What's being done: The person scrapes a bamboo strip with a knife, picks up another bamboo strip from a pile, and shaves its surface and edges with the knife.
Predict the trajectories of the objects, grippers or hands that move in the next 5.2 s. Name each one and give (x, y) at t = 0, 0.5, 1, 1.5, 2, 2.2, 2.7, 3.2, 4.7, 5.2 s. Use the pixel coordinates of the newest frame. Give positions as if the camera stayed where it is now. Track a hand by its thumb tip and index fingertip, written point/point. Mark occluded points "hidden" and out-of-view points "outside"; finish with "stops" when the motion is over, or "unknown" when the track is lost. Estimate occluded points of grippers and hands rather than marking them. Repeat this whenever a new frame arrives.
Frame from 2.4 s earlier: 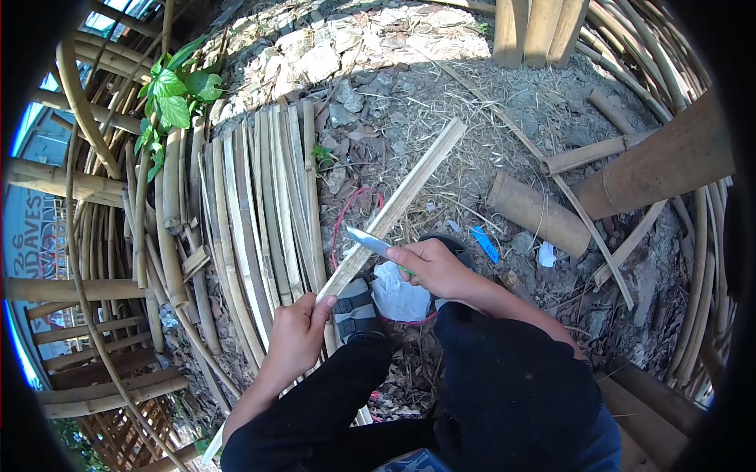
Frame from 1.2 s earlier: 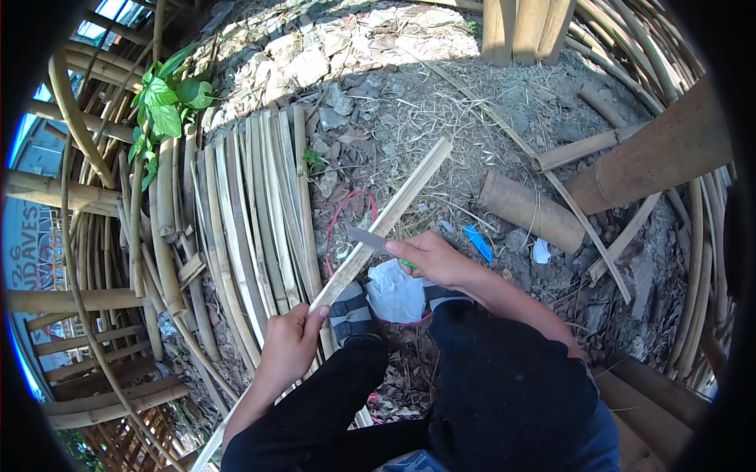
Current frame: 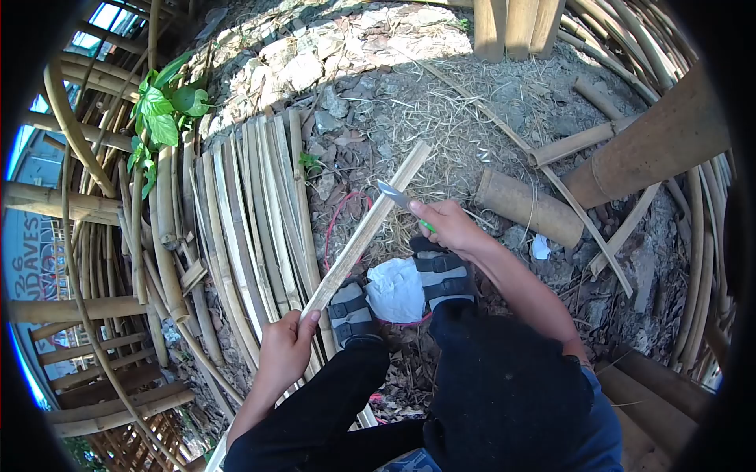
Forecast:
green-handled knife: (403, 201) (417, 189) (455, 159) (355, 263) (347, 275) (350, 268) (358, 257) (352, 271) (350, 277) (350, 269)
flat bamboo strip: hidden (331, 288) (326, 280) (321, 269) (334, 267) (336, 257) (330, 273) (342, 259) stops
right hand: (413, 202)/(422, 234) (427, 193)/(432, 223) (457, 167)/(455, 194) (364, 271)/(367, 279) (357, 272)/(381, 289) (360, 268)/(379, 282) (367, 258)/(379, 270) (362, 272)/(384, 292) (360, 275)/(386, 293) (361, 266)/(390, 283)

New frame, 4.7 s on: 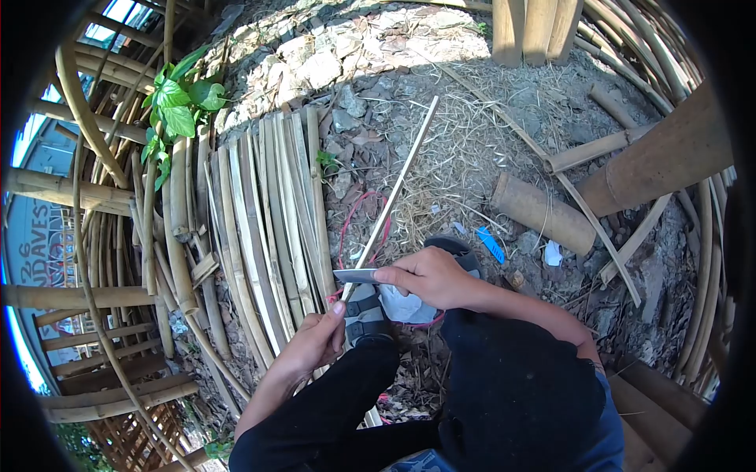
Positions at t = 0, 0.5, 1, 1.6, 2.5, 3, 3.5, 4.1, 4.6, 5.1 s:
green-handled knife: (367, 276) (367, 268) (369, 254) (404, 208) (449, 154) (439, 170) (443, 167) (452, 152) (507, 126) (445, 159)
flat bamboo strip: (360, 262) (359, 257) (355, 273) (354, 274) (357, 274) (350, 274) (349, 274) (349, 272) (339, 274) (342, 276)
left hand: (336, 300)/(333, 346) (336, 297)/(333, 345) (335, 300)/(334, 345) (335, 302)/(333, 346) (339, 307)/(335, 346) (340, 307)/(336, 335) (341, 307)/(330, 334) (340, 306)/(323, 334) stops
right hand: (378, 274)/(402, 293) (379, 266)/(405, 283) (383, 252)/(406, 279) (416, 204)/(431, 239) (457, 157)/(473, 196) (449, 170)/(469, 204) (449, 166)/(467, 197) (457, 155)/(475, 186) (507, 126)/(510, 155) (453, 163)/(469, 197)

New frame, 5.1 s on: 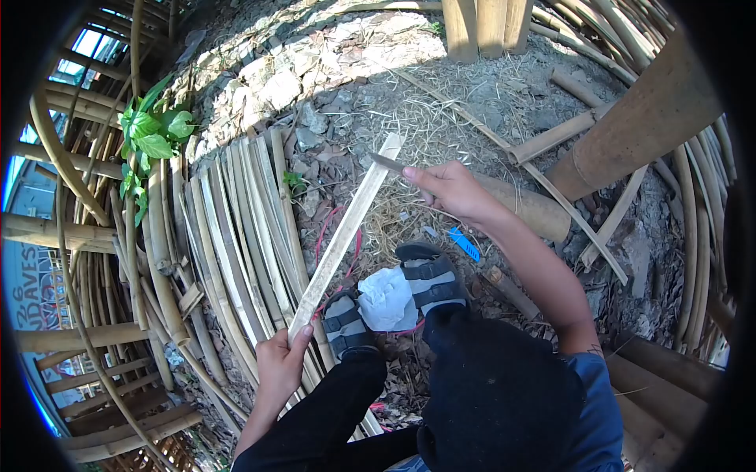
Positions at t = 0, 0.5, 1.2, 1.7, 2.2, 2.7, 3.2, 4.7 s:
green-handled knife: (398, 168) (407, 162) (443, 133) (353, 245) (331, 279) (337, 281) (379, 214) (342, 287)
flat bamboo strip: (313, 295) (315, 297) (297, 302) (313, 299) (321, 298) (323, 299) (310, 299) (309, 300)
left hand: (308, 328)/(299, 352) (308, 330)/(299, 355) (294, 332)/(291, 359) (311, 332)/(305, 353) (316, 325)/(313, 344) (317, 325)/(310, 347) (308, 326)/(303, 349) (309, 323)/(308, 342)
right hand: (405, 171)/(427, 203) (416, 168)/(440, 192) (448, 143)/(457, 174) (366, 252)/(375, 270) (341, 279)/(364, 308) (344, 279)/(364, 310) (389, 214)/(395, 252) (353, 279)/(377, 305)

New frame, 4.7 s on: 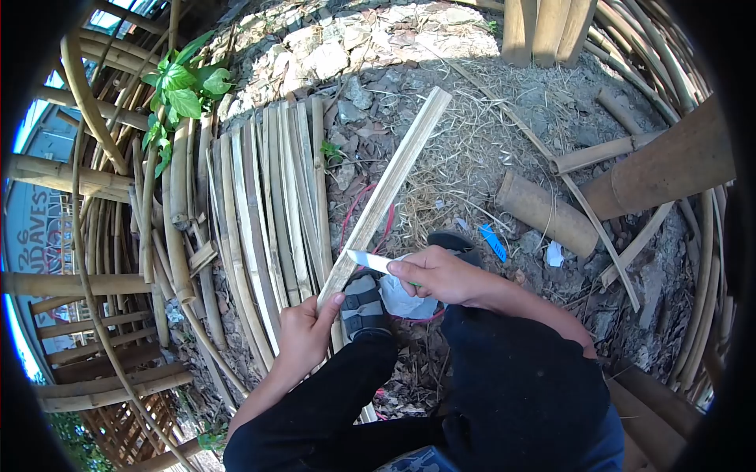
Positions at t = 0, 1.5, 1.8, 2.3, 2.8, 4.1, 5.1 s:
green-handled knife: (382, 263) (371, 266) (384, 238) (391, 228) (396, 228) (384, 256) (379, 252)
flat bamboo strip: (340, 273) (346, 275) (344, 271) (346, 271) (348, 270) (358, 272) (348, 265)
left hand: (338, 297)/(331, 317) (343, 298)/(327, 322) (341, 297)/(328, 319) (339, 302)/(325, 322) (338, 300)/(320, 325) (347, 298)/(347, 290) (333, 289)/(337, 276)
right hand: (395, 256)/(413, 288) (381, 264)/(402, 294) (395, 242)/(413, 274) (401, 231)/(417, 266) (404, 227)/(424, 262) (397, 256)/(418, 288) (391, 255)/(411, 276)

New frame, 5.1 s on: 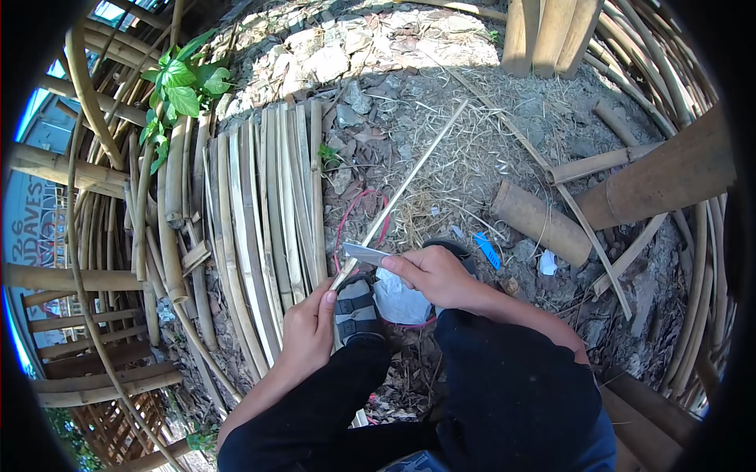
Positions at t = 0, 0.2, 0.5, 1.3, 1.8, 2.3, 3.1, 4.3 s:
green-handled knife: (377, 257) (381, 247) (433, 184) (381, 250) (370, 267) (440, 177) (398, 232) (375, 257)
left hand: (330, 293)/(334, 281) (330, 295)/(335, 284) (326, 297)/(330, 290) (333, 297)/(340, 299) (336, 299)/(343, 310) (329, 300)/(338, 316) (332, 300)/(332, 301) (324, 294)/(317, 286)
right hand: (388, 261)/(407, 282) (394, 250)/(411, 274) (441, 189)/(449, 228) (393, 252)/(412, 269) (383, 270)/(406, 295) (449, 180)/(459, 217) (409, 233)/(434, 262) (387, 253)/(408, 286)

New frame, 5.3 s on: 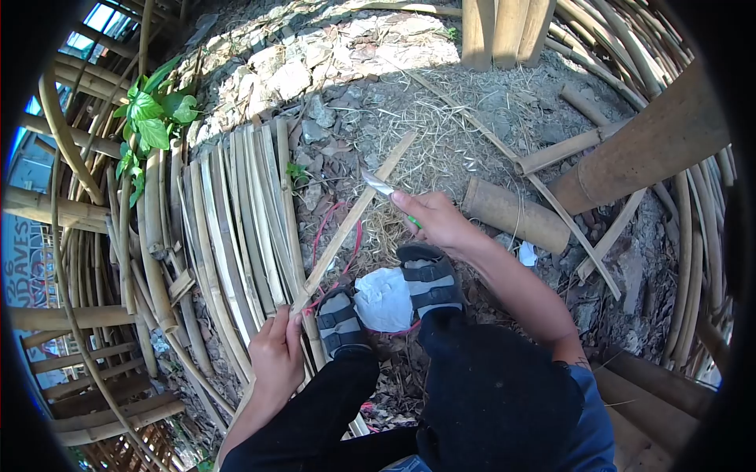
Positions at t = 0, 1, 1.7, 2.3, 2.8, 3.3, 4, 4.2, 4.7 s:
green-handled knife: (387, 190) (402, 193) (409, 186) (426, 178) (425, 179) (471, 174) (424, 227) (428, 179) (285, 54)
flat bamboo strip: (314, 278) (322, 282) (322, 283) (323, 285) (325, 286) (331, 280) (355, 279) (333, 268) (177, 239)
left hand: (296, 319)/(290, 309) (300, 321)/(298, 320) (301, 322)/(299, 323) (301, 323)/(301, 327) (303, 324)/(302, 330) (307, 315)/(313, 323) (300, 325)/(296, 323) (273, 330)/(276, 327) (204, 339)/(203, 312)
right hand: (395, 193)/(411, 230) (413, 189)/(429, 220) (421, 181)/(439, 215) (429, 175)/(446, 206) (430, 174)/(448, 208) (441, 191)/(459, 200) (448, 234)/(457, 213) (455, 194)/(468, 166) (299, 126)/(386, 83)

